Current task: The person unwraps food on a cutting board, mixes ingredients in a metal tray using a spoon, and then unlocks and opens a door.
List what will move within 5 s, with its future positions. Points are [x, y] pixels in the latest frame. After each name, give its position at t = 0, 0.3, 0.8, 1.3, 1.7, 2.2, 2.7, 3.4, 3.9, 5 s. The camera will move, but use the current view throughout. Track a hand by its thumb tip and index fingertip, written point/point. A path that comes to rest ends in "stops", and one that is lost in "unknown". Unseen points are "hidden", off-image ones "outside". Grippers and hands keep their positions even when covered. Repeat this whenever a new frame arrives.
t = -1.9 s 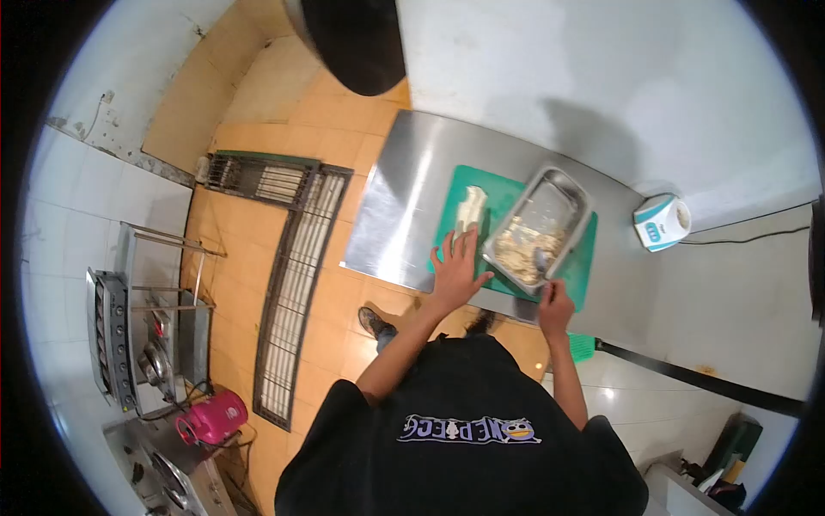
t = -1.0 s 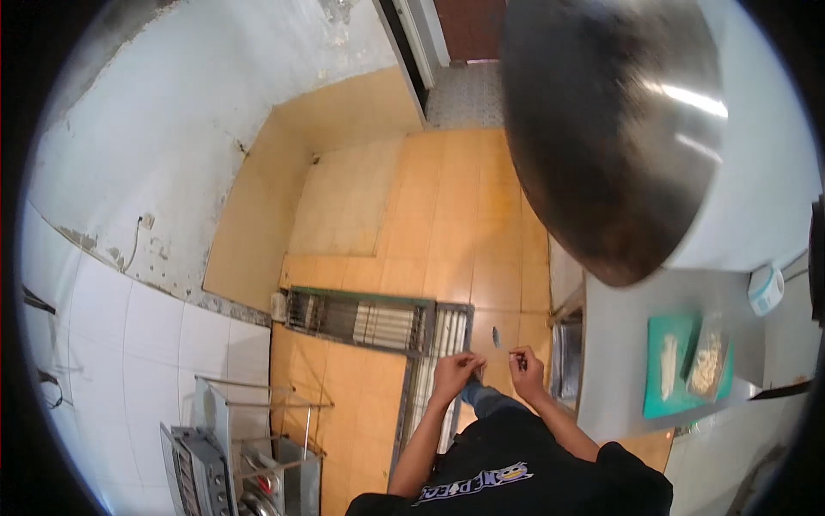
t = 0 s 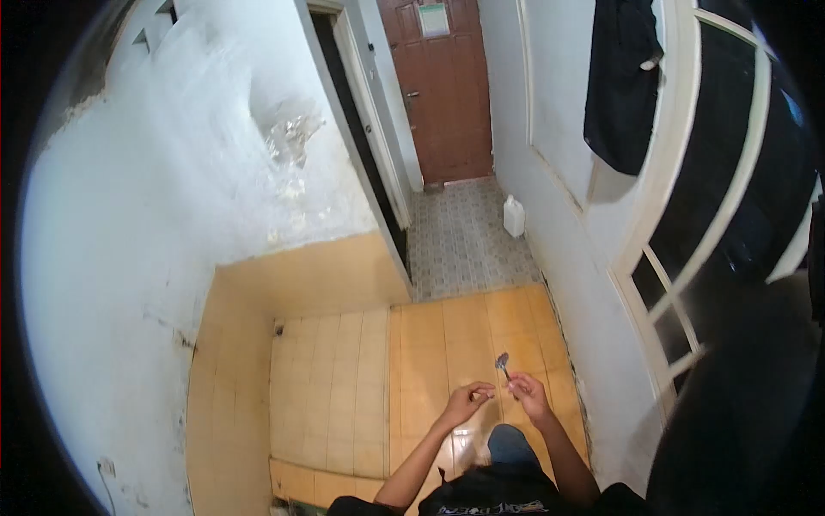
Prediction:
metal spoon: [505, 370] [468, 292] [416, 200] [414, 142] [406, 133] [400, 125] [397, 119] [399, 115] [400, 116] [398, 106]
brown wooden door: [446, 93] [446, 93] [446, 93] [446, 93] [446, 93] [446, 93] [433, 80] stops
left hand: [488, 395]/[491, 387] [472, 295]/[476, 293] [416, 198]/[422, 200] [414, 142]/[418, 145] [406, 133]/[409, 135] [400, 124]/[403, 127] [398, 119]/[401, 121] [397, 115]/[400, 117] [398, 117]/[400, 118] [398, 106]/[401, 107]
right hand: [509, 385]/[509, 378] [470, 306]/[467, 303] [424, 205]/[422, 206] [442, 151]/[442, 155] [427, 126]/[430, 132] [408, 94]/[410, 88] [410, 99]/[415, 99] stops

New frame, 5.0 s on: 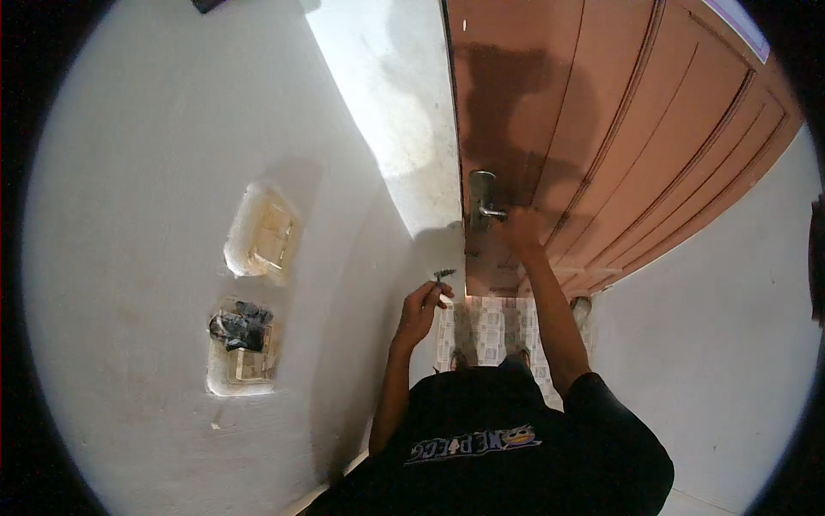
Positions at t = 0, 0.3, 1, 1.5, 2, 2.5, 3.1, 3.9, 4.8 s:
metal spoon: [438, 280] [475, 257] [538, 216] [534, 211] [532, 210] [530, 210] [531, 199] [527, 188] [522, 188]
brown wooden door: [599, 142] [598, 148] [606, 132] [612, 129] [617, 127] [615, 135] [612, 131] [604, 132] [595, 163]
left hand: [439, 289]/[449, 292] [473, 263]/[480, 267] [527, 228]/[529, 224] [523, 223]/[524, 224] [523, 219]/[521, 224] [518, 223]/[520, 225] [520, 207]/[522, 201] [515, 201]/[514, 197] [507, 201]/[510, 200]
right hand: [493, 224]/[504, 215] [505, 241]/[517, 232] [498, 239]/[500, 237] [495, 240]/[496, 237] [491, 239]/[491, 237] [494, 237]/[493, 234] [499, 240]/[497, 236] [496, 227]/[491, 225] [499, 282]/[490, 283]

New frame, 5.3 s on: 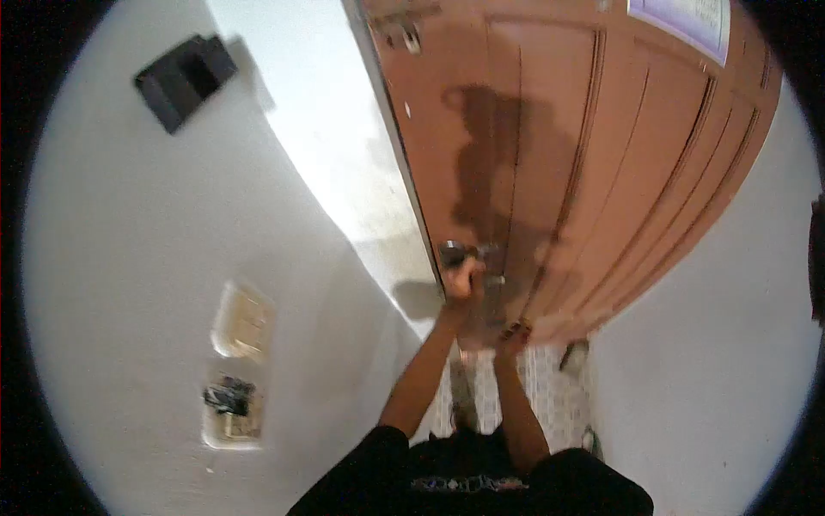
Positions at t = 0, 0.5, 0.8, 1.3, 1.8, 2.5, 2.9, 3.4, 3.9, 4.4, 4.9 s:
metal spoon: [478, 253] [493, 252] [504, 258] [503, 255] [502, 255] [506, 258] [504, 271] [511, 268] [436, 328] [413, 329] [488, 260]
brown wooden door: [567, 181] [585, 174] [562, 189] [562, 193] [566, 202] [570, 189] [572, 184] [564, 181] [567, 182] [570, 204] [559, 222]
left hand: [479, 265]/[478, 268] [482, 264]/[484, 263] [497, 274]/[496, 268] [492, 269]/[494, 266] [493, 270]/[495, 261] [496, 273]/[497, 262] [500, 283]/[497, 277] [496, 286]/[496, 275] [433, 336]/[435, 343] [416, 338]/[428, 345] [477, 274]/[478, 275]
right hand: [521, 321]/[521, 318] [476, 311]/[478, 307] [451, 307]/[456, 301] [446, 301]/[451, 295] [448, 301]/[453, 295] [468, 306]/[472, 302] [466, 302]/[469, 298] [478, 297]/[490, 290] [454, 285]/[467, 279] [455, 286]/[467, 277] unknown

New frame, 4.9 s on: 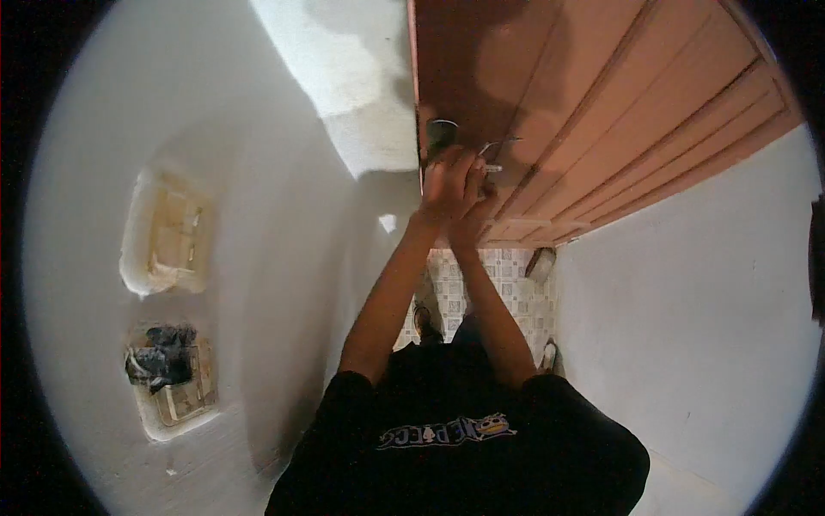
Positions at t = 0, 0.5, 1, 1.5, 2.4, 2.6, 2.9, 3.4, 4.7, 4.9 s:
metal spoon: [490, 144] [502, 139] [505, 138] [507, 146] [510, 145] [508, 144] [494, 138] [423, 224] [509, 154] [511, 149]
brown wooden door: [580, 116] [572, 124] [577, 101] [584, 100] [598, 88] [598, 85] [603, 86] [594, 97] [583, 90] [585, 93]
left hand: [476, 159]/[474, 160] [491, 158]/[492, 156] [485, 159]/[486, 155] [492, 166]/[493, 155] [494, 160]/[491, 151] [492, 164]/[489, 156] [489, 161]/[493, 153] [422, 239]/[427, 241] [498, 166]/[498, 154] [496, 171]/[496, 159]

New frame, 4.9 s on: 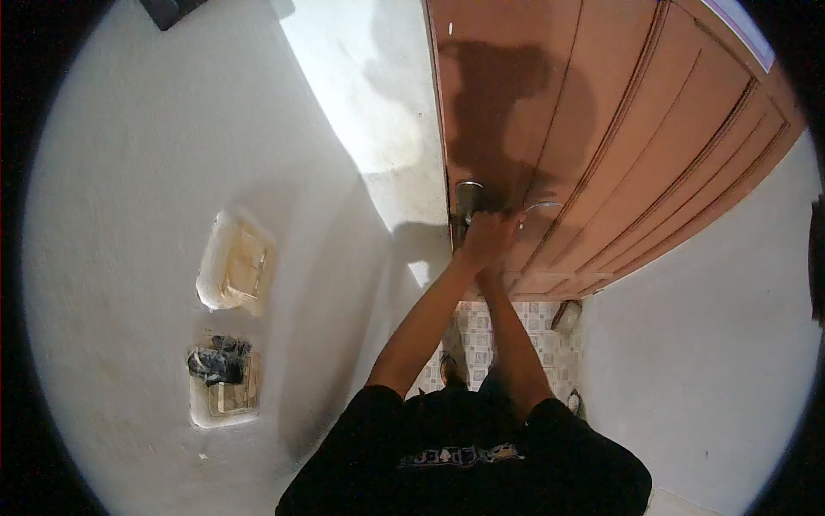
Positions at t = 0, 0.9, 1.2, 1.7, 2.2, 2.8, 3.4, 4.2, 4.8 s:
metal spoon: [531, 206] [512, 203] [458, 255] [524, 207] [523, 206] [522, 204] [491, 219] [415, 280] [476, 378]
brown wooden door: [596, 148] [597, 135] [595, 140] [594, 144] [591, 133] [595, 131] [613, 116] [633, 136] [695, 322]
left hand: [517, 227]/[518, 216] [510, 223]/[512, 217] [461, 263]/[466, 263] [508, 224]/[507, 215] [509, 220]/[504, 215] [506, 221]/[502, 214] [482, 233]/[483, 223] [420, 283]/[435, 291] [473, 393]/[480, 399]
right hand: [469, 242]/[475, 232] [479, 235]/[485, 227] [461, 242]/[467, 236] [453, 239]/[459, 232] [457, 243]/[461, 237] [453, 246]/[456, 241] [485, 228]/[502, 216] [487, 319]/[493, 309] [557, 428]/[563, 416]

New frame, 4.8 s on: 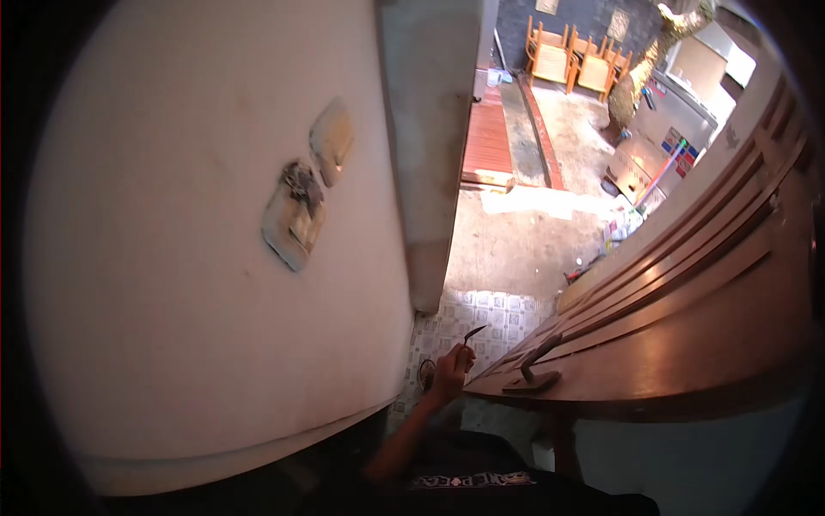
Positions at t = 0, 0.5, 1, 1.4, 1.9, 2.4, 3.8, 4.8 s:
metal spoon: [469, 337] [494, 349] [495, 336] [523, 356] hidden hidden hidden hidden
brown wooden door: [664, 310] [680, 271] [666, 271] [678, 316] [660, 251] [580, 247] [547, 203] [542, 239]
left hand: [466, 350]/[471, 359] [493, 361]/[497, 371] [490, 348]/[490, 361] [515, 357]/[505, 367] [501, 356]/[506, 362] [494, 376]/[504, 374] [482, 377]/[472, 356] [483, 367]/[479, 360]
right hand: [537, 405]/[544, 395] [521, 430]/[532, 412] [507, 409]/[516, 392] [495, 406]/[506, 388] [504, 408]/[513, 387] [532, 442]/[531, 429] [572, 379]/[568, 375] [586, 391]/[581, 388]

